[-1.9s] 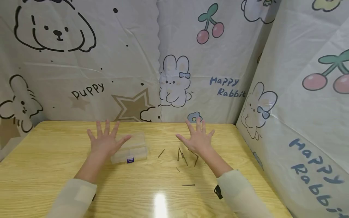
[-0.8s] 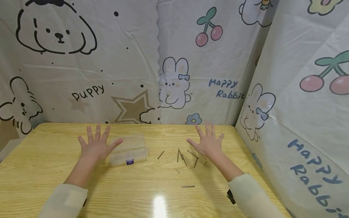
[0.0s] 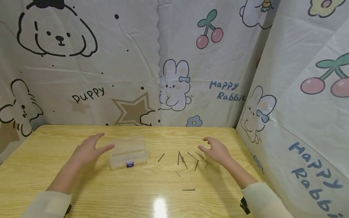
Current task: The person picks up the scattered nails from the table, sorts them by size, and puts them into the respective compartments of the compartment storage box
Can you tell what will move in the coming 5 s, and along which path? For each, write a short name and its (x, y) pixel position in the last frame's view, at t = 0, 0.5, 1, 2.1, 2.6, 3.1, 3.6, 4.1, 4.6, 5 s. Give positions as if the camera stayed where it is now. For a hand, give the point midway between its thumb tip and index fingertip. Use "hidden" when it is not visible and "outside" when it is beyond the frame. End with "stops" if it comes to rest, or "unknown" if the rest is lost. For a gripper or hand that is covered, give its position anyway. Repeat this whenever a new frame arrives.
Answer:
short thin nail: (206, 166) (206, 166) (206, 166) (205, 161) (197, 157) (185, 156) (173, 153) (161, 151) (151, 152) (141, 152)
left hand: (111, 138) (112, 147) (116, 155) (119, 155) stops
right hand: (199, 142) (202, 154) (205, 161) (204, 162) (197, 157) (187, 155) (176, 152) (164, 150) (153, 151) (144, 152)

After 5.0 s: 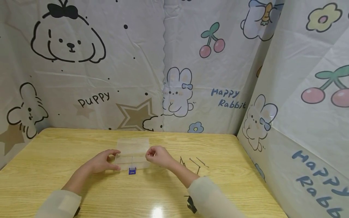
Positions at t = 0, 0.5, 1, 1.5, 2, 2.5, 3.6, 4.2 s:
short thin nail: (144, 156) (131, 160) (123, 160) (122, 161) (121, 162) (124, 167) stops
right hand: (147, 156) (135, 160) (127, 159) (126, 160) (125, 161) (128, 158) (155, 154) (177, 153)

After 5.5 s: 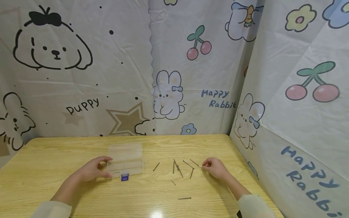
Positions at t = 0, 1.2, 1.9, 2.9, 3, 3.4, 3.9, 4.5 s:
short thin nail: (201, 168) (199, 165) (187, 161) (172, 162) (169, 162) (161, 162) (147, 165) (133, 168)
right hand: (201, 165) (199, 163) (189, 159) (173, 160) (171, 160) (163, 160) (151, 164) (137, 166)

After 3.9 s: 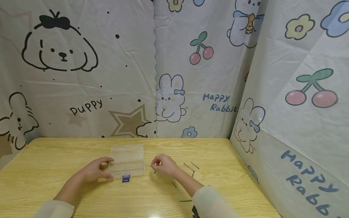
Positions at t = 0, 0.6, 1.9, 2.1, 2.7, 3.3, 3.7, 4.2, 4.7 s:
short thin nail: (149, 167) (135, 169) (119, 170) (120, 173) stops
right hand: (152, 165) (139, 167) (123, 167) (123, 166) (126, 167) (142, 167) (156, 169) (171, 176) (176, 183)

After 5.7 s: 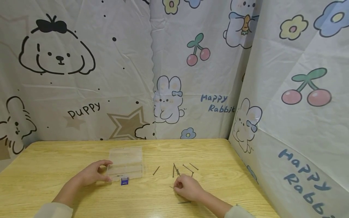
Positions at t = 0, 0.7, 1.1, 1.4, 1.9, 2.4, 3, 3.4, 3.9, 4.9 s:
short thin nail: (172, 187) (166, 179) (160, 176) (155, 174) (143, 172) (132, 171) (121, 171) (118, 171) (118, 171) (121, 174)
right hand: (174, 186) (168, 179) (163, 175) (158, 173) (147, 171) (136, 169) (125, 169) stops

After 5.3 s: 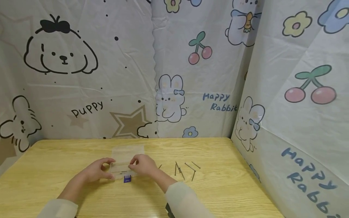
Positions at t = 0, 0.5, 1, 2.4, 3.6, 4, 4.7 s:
right hand: (131, 164) (141, 161) (152, 160) (187, 159) (201, 163) (198, 164) (197, 164)

